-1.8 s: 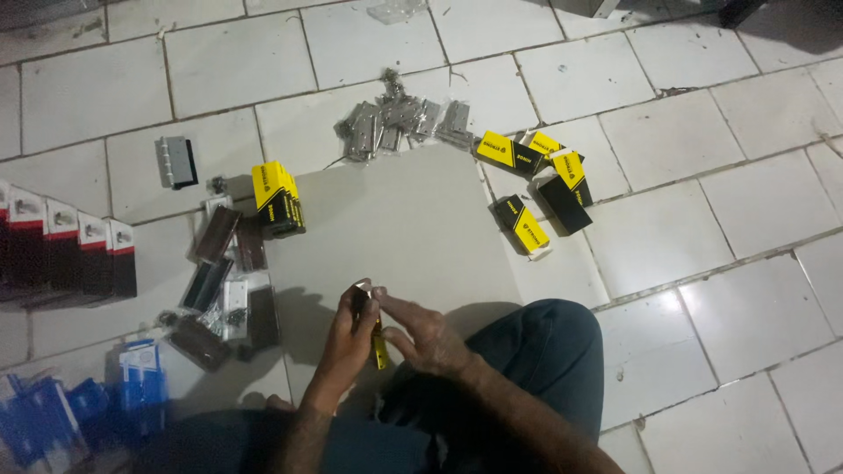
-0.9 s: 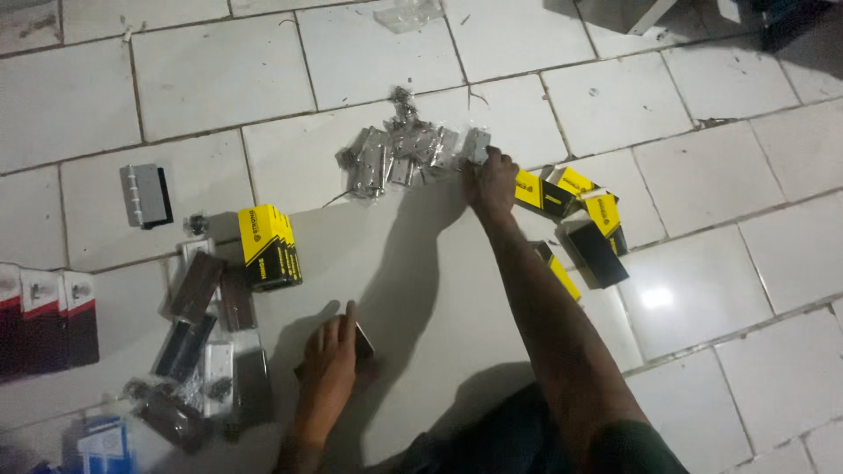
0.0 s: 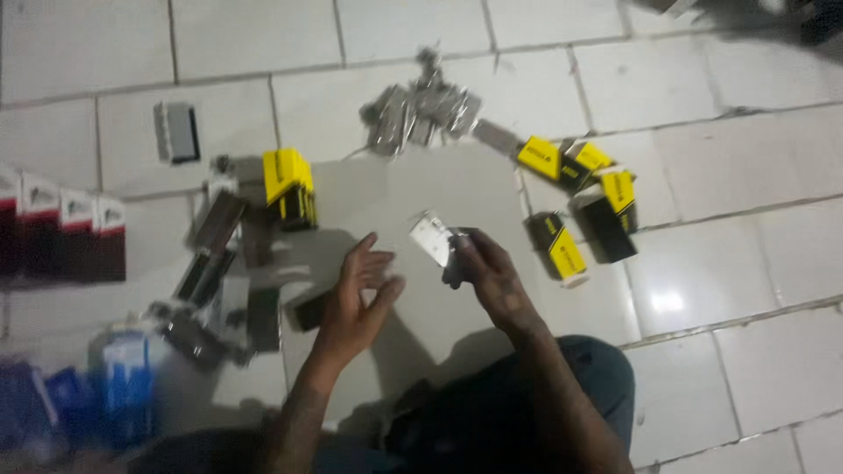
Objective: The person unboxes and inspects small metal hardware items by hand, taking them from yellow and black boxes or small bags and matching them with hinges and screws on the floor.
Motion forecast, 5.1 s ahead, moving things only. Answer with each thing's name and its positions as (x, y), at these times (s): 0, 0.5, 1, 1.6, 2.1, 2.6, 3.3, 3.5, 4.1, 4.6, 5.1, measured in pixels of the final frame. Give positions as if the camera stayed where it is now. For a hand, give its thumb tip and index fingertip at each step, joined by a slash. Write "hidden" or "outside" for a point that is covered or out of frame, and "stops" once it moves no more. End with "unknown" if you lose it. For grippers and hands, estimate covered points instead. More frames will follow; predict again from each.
yellow and black hinge box: (314, 311) (314, 311) (314, 311) (314, 311) (314, 311) (314, 311) (314, 311) (314, 311) (314, 311) (341, 302) (354, 281)
silver hinge in clear plastic: (433, 241) (417, 258) (420, 257) (420, 257) (420, 257) (420, 257) (420, 257) (420, 257) (420, 257) (420, 257) (413, 260)
silver hinge in clear plastic: (495, 136) (495, 136) (494, 134) (452, 221) (419, 248) (412, 251) (420, 253) (420, 253) (420, 253) (420, 253) (413, 256)
small bag of screws: hidden hidden hidden hidden hidden hidden hidden (430, 71) (460, 107) (473, 226) (464, 239)
left hand: (396, 255)/(392, 232) (364, 273)/(350, 260) (374, 278)/(366, 258) (376, 275)/(370, 258) (375, 280)/(369, 261) (376, 282)/(370, 261) (387, 283)/(381, 269) (381, 276)/(376, 260) (372, 266)/(365, 249) (359, 319)/(359, 275) (370, 294)/(361, 252)
right hand: (433, 259)/(426, 236) (434, 260)/(435, 227) (498, 155)/(508, 146) (446, 243)/(447, 229) (429, 259)/(428, 254) (419, 260)/(420, 253) (443, 122)/(443, 106) (424, 79)/(428, 64) (463, 109)/(466, 113) (447, 242)/(449, 220) (423, 274)/(427, 257)

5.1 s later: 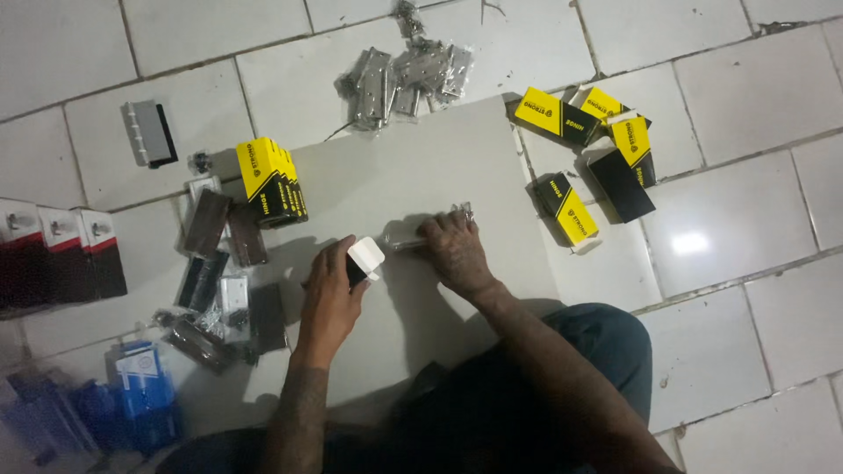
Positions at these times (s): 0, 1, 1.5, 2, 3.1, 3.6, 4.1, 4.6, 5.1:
yellow and black hinge box: (349, 269) (349, 277) (355, 280) (369, 270) (378, 266) (360, 253) (357, 258) (367, 264) (373, 262)
silver hinge in clear plastic: (411, 238) (405, 266) (406, 268) (399, 254) (415, 224) (400, 223) (401, 237) (399, 247) hidden
silver hinge in clear plastic: (411, 234) (405, 263) (406, 264) (399, 251) (415, 220) (400, 220) (401, 234) (399, 243) hidden
left hand: (367, 281)/(352, 239) (374, 291)/(381, 250) (387, 292)/(392, 252) (390, 283)/(362, 241) (388, 283)/(371, 241) (374, 265)/(353, 231) (375, 266)/(360, 231) (375, 277)/(372, 235) (388, 275)/(375, 237)
right hand: (423, 252)/(426, 234) (403, 271)/(406, 257) (396, 270)/(404, 247) (399, 248)/(401, 226) (427, 213)/(422, 196) (404, 218)/(414, 195) (405, 227)/(410, 207) (394, 242)/(388, 217) (389, 254)/(397, 244)

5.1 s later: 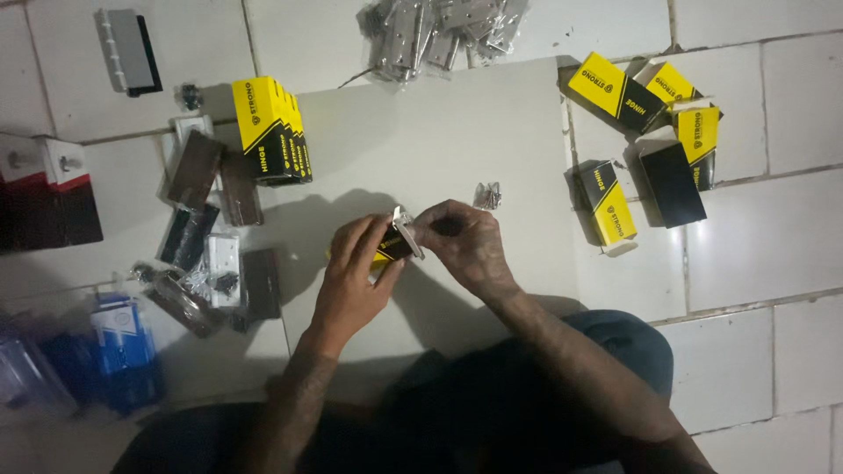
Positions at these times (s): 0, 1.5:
small bag of screws: (487, 195) (410, 243)

